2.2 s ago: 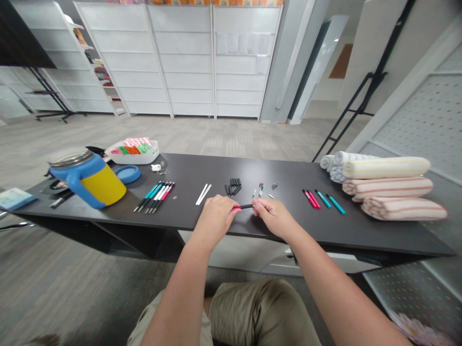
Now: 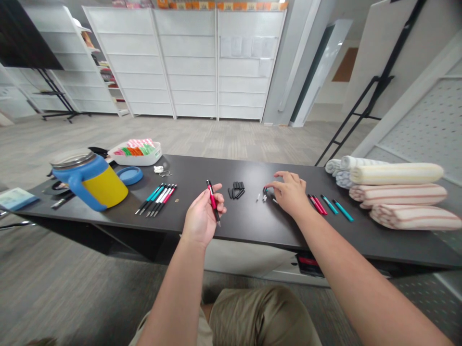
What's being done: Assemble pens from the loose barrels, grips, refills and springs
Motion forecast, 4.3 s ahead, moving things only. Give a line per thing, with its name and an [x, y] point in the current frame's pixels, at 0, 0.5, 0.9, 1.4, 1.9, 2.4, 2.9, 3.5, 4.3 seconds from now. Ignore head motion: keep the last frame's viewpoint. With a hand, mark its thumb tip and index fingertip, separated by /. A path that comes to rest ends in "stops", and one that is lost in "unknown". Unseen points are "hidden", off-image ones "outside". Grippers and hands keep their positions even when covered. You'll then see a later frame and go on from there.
red pen with black grip: [213, 202] [214, 204] [230, 199] [242, 204] [243, 206] [232, 203] [195, 210] [190, 210] [191, 191]
small red pen push-button cap: [265, 189] [266, 189] [264, 190] [254, 202] [252, 203] hidden hidden hidden hidden
left hand: [212, 190]/[219, 186] [213, 191]/[220, 189] [232, 201]/[235, 196] [243, 208]/[246, 204] [243, 209]/[246, 205] [239, 204]/[239, 202] [176, 191]/[184, 212] [172, 190]/[180, 212] [194, 194]/[197, 188]
right hand: [276, 187]/[267, 188] [271, 190]/[270, 189] [268, 191]/[267, 190] [257, 203]/[254, 201] [255, 204]/[251, 204] [256, 207]/[249, 192] [256, 204]/[251, 197] [256, 202]/[252, 200] [257, 203]/[253, 201]

